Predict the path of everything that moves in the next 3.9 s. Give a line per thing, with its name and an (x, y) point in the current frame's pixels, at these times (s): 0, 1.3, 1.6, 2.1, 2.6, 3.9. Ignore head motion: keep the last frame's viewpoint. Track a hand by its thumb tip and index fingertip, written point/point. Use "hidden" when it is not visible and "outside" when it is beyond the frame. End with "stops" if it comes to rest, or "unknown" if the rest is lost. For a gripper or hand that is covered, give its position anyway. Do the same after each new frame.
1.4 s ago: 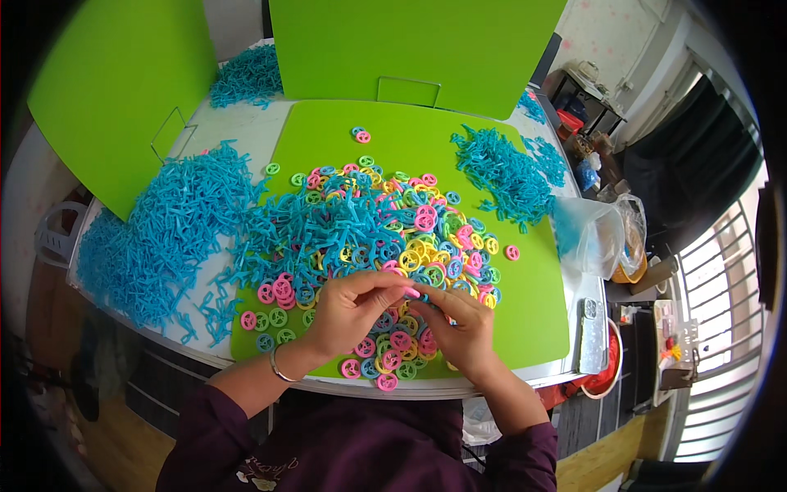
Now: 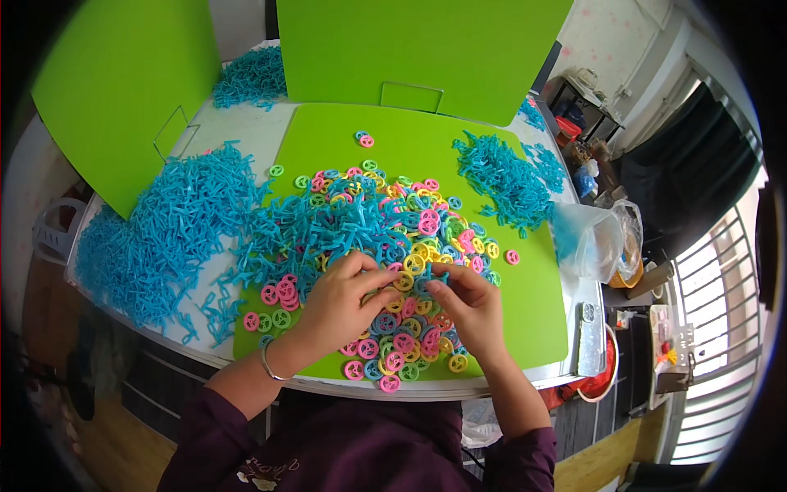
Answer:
blue plastic toy bike frame: (433, 279) (415, 297) (416, 301) (416, 297) hidden hidden
yellow plastic wheel: (403, 282) (404, 289) (404, 293) (408, 294) hidden (419, 331)
left hand: (392, 293)/(398, 273) (393, 288)/(396, 284) (395, 289)/(397, 283) (395, 290)/(399, 284) (392, 282)/(400, 280) (400, 293)/(397, 300)
right hand: (427, 290)/(429, 268) (423, 309)/(417, 284) (415, 311)/(413, 284) (416, 310)/(414, 280) (420, 328)/(406, 312) (418, 299)/(410, 292)

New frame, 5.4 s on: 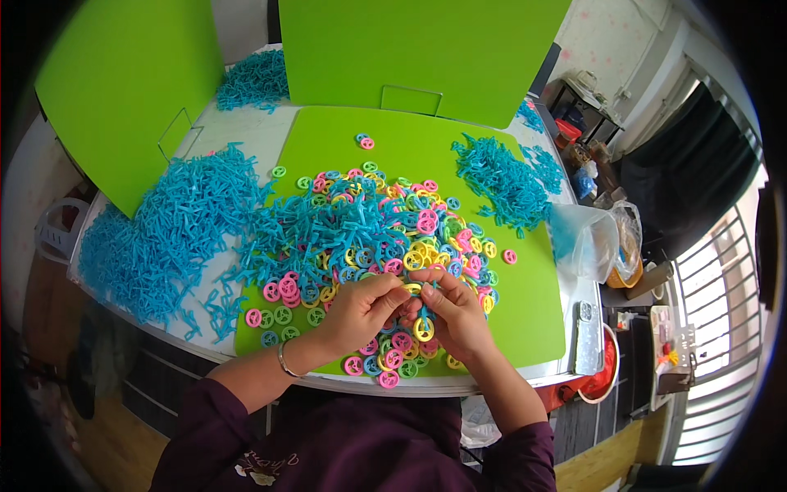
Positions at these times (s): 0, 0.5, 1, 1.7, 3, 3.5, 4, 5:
blue plastic toy bike frame: (425, 307) (510, 418) hidden hidden hidden hidden hidden hidden
yellow plastic wheel: (423, 330) (494, 420) hidden hidden hidden hidden hidden hidden
blue plastic toy bike frame: hidden hidden hidden (433, 253) (420, 287) (415, 289) (417, 293) hidden
blue plastic wheel: hidden hidden (356, 276) (370, 257) (397, 276) (399, 284) (399, 291) (397, 292)
left hand: (406, 292)/(408, 299) (357, 268)/(353, 255) (356, 284)/(353, 269) (369, 262)/(359, 256) (389, 273)/(393, 283) (392, 280)/(388, 313) (390, 281)/(383, 321) (384, 278)/(385, 315)
right hand: (426, 289)/(412, 275) (511, 426)/(505, 405) (426, 315)/(426, 299) (431, 265)/(441, 258) (422, 286)/(418, 282) (408, 291)/(414, 286) (410, 294)/(416, 293) (402, 297)/(411, 294)

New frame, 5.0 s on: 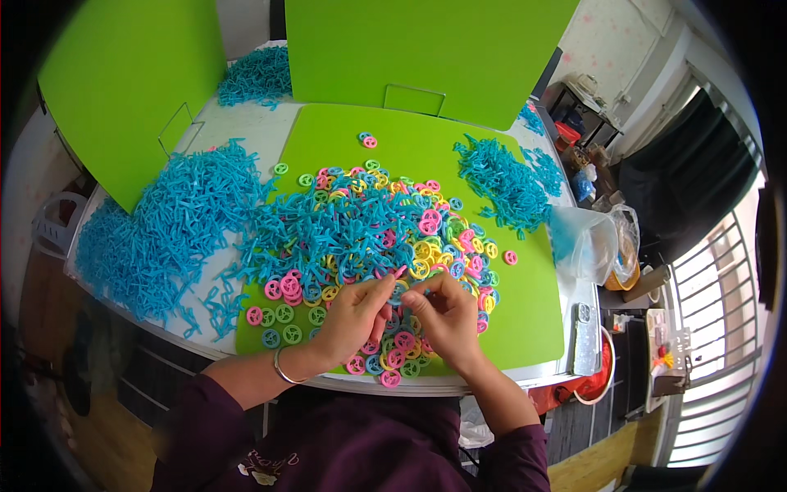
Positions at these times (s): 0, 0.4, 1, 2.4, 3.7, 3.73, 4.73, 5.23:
blue plastic toy bike frame: hidden hidden (417, 314) hidden (419, 290) (418, 290) (481, 383) (506, 421)
blue plastic wheel: hidden hidden hidden (401, 285) (400, 283) (400, 283) (410, 284) (489, 421)
left hand: (387, 277)/(388, 314) (391, 279)/(396, 314) (399, 283)/(398, 281) (400, 304)/(409, 273) (390, 284)/(390, 279) (389, 283)/(389, 279) (399, 287)/(401, 269) (370, 281)/(372, 265)
right hand: (405, 297)/(413, 294) (412, 287)/(416, 290) (416, 287)/(418, 287) (416, 297)/(416, 282) (416, 298)/(415, 285) (414, 299)/(413, 286) (428, 294)/(426, 275) (499, 425)/(497, 403)

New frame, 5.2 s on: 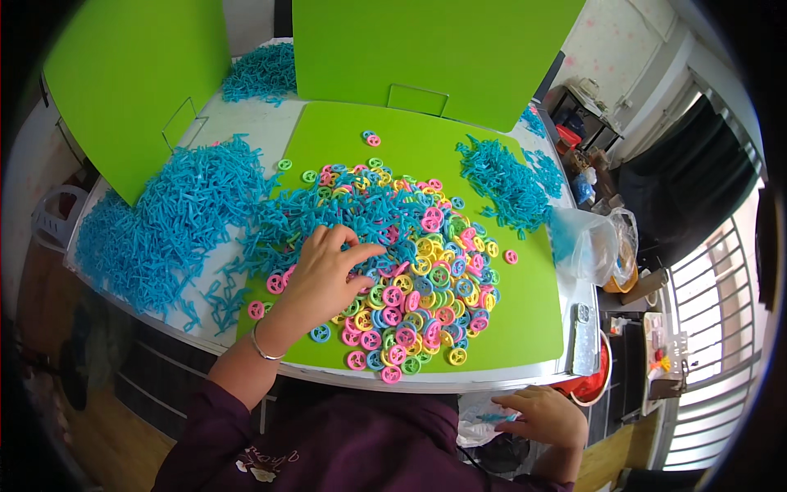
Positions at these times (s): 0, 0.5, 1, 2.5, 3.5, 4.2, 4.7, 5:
blue plastic toy bike frame: hidden hidden (449, 271) (425, 286) (412, 293) (415, 288) (407, 295) (436, 305)
left hand: (372, 278)/(375, 262) (390, 286)/(401, 274) (385, 304)/(393, 286) (395, 271)/(396, 282) (403, 278)/(399, 280) (401, 276)/(398, 280) (383, 256)/(389, 278) (398, 274)/(399, 295)
right hand: (498, 423)/(496, 400) (435, 291)/(429, 280) (446, 277)/(441, 270) (417, 297)/(417, 281) (409, 301)/(410, 282) (412, 293)/(416, 274) (436, 290)/(444, 248) (430, 311)/(429, 298)

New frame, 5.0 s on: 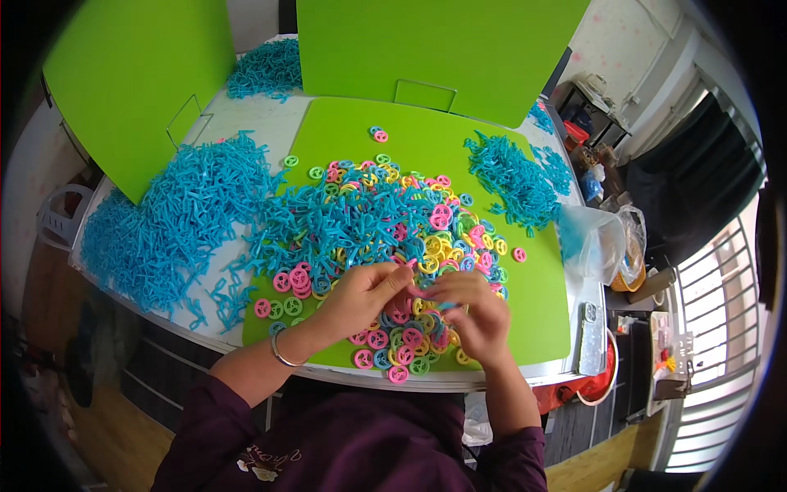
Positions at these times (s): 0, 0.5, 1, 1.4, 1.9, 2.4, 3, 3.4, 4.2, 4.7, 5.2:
blue plastic toy bike frame: (445, 305) (472, 263) hidden hidden hidden (430, 317) (423, 318) (428, 314) hidden hidden hidden
pink plastic wheel: hidden (405, 283) (406, 286) (410, 290) (414, 294) (420, 294) (415, 289) (420, 288) hidden hidden hidden
left hand: (406, 272)/(408, 294) (398, 302)/(396, 289) (402, 273)/(411, 286) (404, 281)/(408, 292) (408, 287)/(399, 298) (416, 293)/(399, 289) (415, 285)/(401, 291) (414, 286)/(408, 284) (380, 270)/(381, 252) (383, 267)/(391, 249) (389, 259)/(390, 248)
right hand: (439, 311)/(438, 298) (485, 262)/(473, 254) (430, 302)/(425, 294) (416, 303)/(413, 289) (425, 291)/(423, 284) (434, 289)/(428, 282) (423, 293)/(415, 285) (429, 290)/(422, 278) (464, 338)/(462, 325) (440, 263)/(439, 235) (453, 271)/(451, 246)

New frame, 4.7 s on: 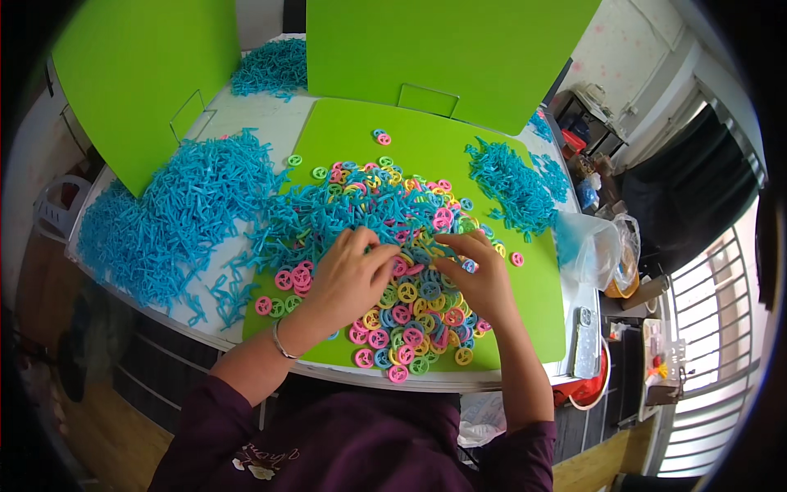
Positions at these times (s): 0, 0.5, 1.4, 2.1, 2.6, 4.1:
blue plastic toy bike frame: hidden (458, 269) (440, 271) (422, 284) (410, 286) (435, 297)
pink plastic wheel: hidden hidden (398, 271) (414, 277) (415, 272) (430, 315)
left hand: (386, 267)/(394, 251) (391, 260)/(393, 249) (392, 273)/(391, 264) (405, 275)/(406, 273) (406, 270)/(409, 266) (412, 282)/(422, 276)
right hand: (441, 265)/(441, 237) (455, 273)/(453, 248) (442, 278)/(440, 263) (420, 294)/(420, 271) (422, 293)/(420, 266) (440, 271)/(439, 271)

